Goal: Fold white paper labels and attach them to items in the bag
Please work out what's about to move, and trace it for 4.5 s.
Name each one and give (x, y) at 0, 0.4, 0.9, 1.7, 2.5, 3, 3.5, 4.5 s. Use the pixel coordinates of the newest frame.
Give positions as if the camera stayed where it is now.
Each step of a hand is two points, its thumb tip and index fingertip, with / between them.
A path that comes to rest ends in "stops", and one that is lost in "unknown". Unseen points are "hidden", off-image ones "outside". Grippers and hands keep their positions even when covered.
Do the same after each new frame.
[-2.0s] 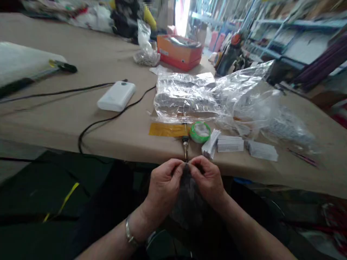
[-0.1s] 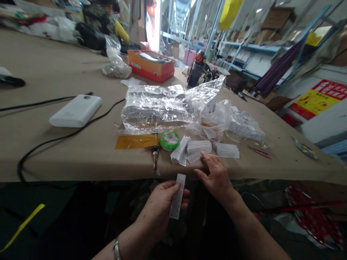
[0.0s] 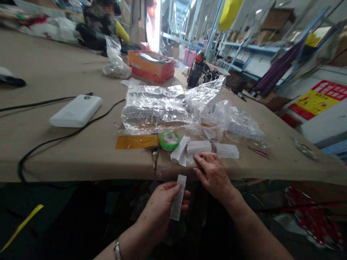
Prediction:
white paper label set: (178, 197) (180, 199) (180, 201) (180, 205) (179, 206) (175, 205) (171, 204) (173, 217)
left hand: (183, 185)/(185, 187) (185, 186)/(189, 187) (190, 190)/(190, 190) (188, 192)/(188, 193) (186, 192)/(186, 194) (182, 193)/(184, 195) (177, 194)/(176, 192) (181, 198)/(185, 202)
right hand: (195, 169)/(194, 156) (203, 176)/(196, 175) (185, 207)/(178, 208) (225, 171)/(222, 165) (228, 167)/(226, 166) (181, 217)/(174, 220) (176, 218)/(169, 218) (178, 193)/(182, 196)

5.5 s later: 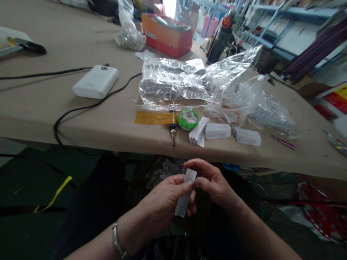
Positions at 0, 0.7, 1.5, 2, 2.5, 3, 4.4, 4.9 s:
white paper label set: (185, 193) (176, 189) (173, 161) (172, 157) (172, 157) hidden hidden hidden
left hand: (196, 180)/(197, 193) (185, 173)/(187, 185) (172, 157)/(175, 159) (171, 155)/(174, 157) (171, 155)/(174, 157) (161, 161)/(163, 156) (196, 164)/(194, 165) (203, 162)/(204, 162)
right hand: (194, 182)/(186, 166) (183, 167)/(183, 169) (176, 157)/(177, 160) (176, 153)/(176, 156) (176, 156)/(175, 158) (190, 127)/(189, 119) (211, 150)/(212, 138) (205, 177)/(199, 176)

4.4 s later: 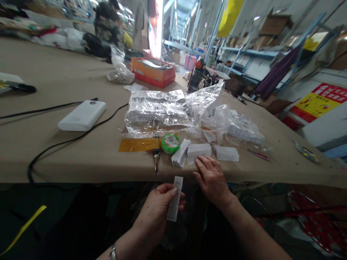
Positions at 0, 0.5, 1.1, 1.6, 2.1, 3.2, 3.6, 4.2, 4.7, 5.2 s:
white paper label set: (175, 199) (180, 198) (176, 201) (178, 204) (175, 204) (177, 216) (171, 223) (172, 232) (167, 224) (161, 220)
left hand: (181, 188)/(179, 189) (186, 186)/(187, 186) (183, 189)/(183, 187) (184, 191)/(183, 190) (184, 191)/(184, 190) (186, 203)/(190, 210) (183, 208)/(183, 221) (184, 215)/(185, 232) (177, 209)/(180, 214) (170, 203)/(173, 211)
right hand: (195, 172)/(195, 160) (187, 202)/(182, 202) (200, 188)/(200, 169) (228, 173)/(223, 168) (179, 209)/(172, 210) (180, 195)/(183, 198) (176, 205)/(172, 195) (180, 219)/(168, 206) (174, 208)/(168, 195) (169, 196)/(170, 198)

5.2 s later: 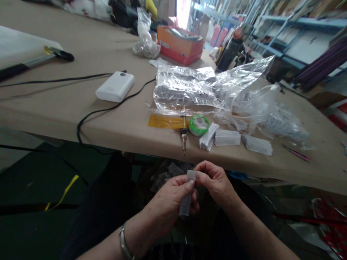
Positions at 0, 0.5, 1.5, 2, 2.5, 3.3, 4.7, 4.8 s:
white paper label set: (187, 194) (184, 169) (184, 159) hidden hidden hidden hidden hidden
white paper label set: hidden hidden hidden hidden (212, 150) (201, 176) (207, 184) (205, 184)
left hand: (196, 181)/(199, 188) (187, 170)/(191, 171) (182, 157)/(185, 158) (178, 167)/(179, 159) (201, 170)/(203, 174) (208, 168)/(208, 168) (216, 172)/(215, 175) (215, 172)/(214, 175)
right hand: (195, 174)/(196, 177) (188, 165)/(187, 167) (187, 156)/(186, 159) (211, 159)/(207, 155) (218, 162)/(212, 159) (227, 158)/(222, 152) (256, 164)/(252, 156) (260, 165)/(255, 161)

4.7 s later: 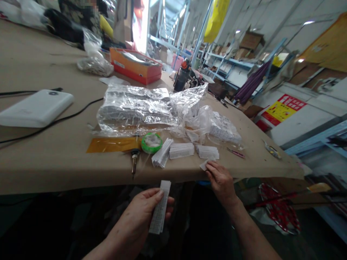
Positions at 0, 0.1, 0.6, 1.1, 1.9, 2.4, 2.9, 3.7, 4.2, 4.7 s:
white paper label set: (160, 207) (159, 208) (156, 209) (153, 209) (151, 232) (150, 242) (143, 232) (134, 230) (131, 199) (132, 190)
left hand: (170, 191)/(169, 195) (169, 191)/(169, 195) (165, 190)/(167, 194) (163, 191)/(165, 194) (163, 211)/(166, 220) (164, 222)/(165, 242) (155, 212)/(159, 222) (146, 208)/(149, 215) (134, 197)/(138, 196) (129, 188)/(134, 189)
right hand: (208, 172)/(204, 165) (210, 172)/(206, 169) (162, 216)/(155, 218) (159, 222)/(152, 221) (158, 203)/(162, 206) (165, 231)/(153, 222) (154, 212)/(150, 194) (145, 201)/(147, 204) (136, 192)/(137, 196) (136, 186)/(136, 189)

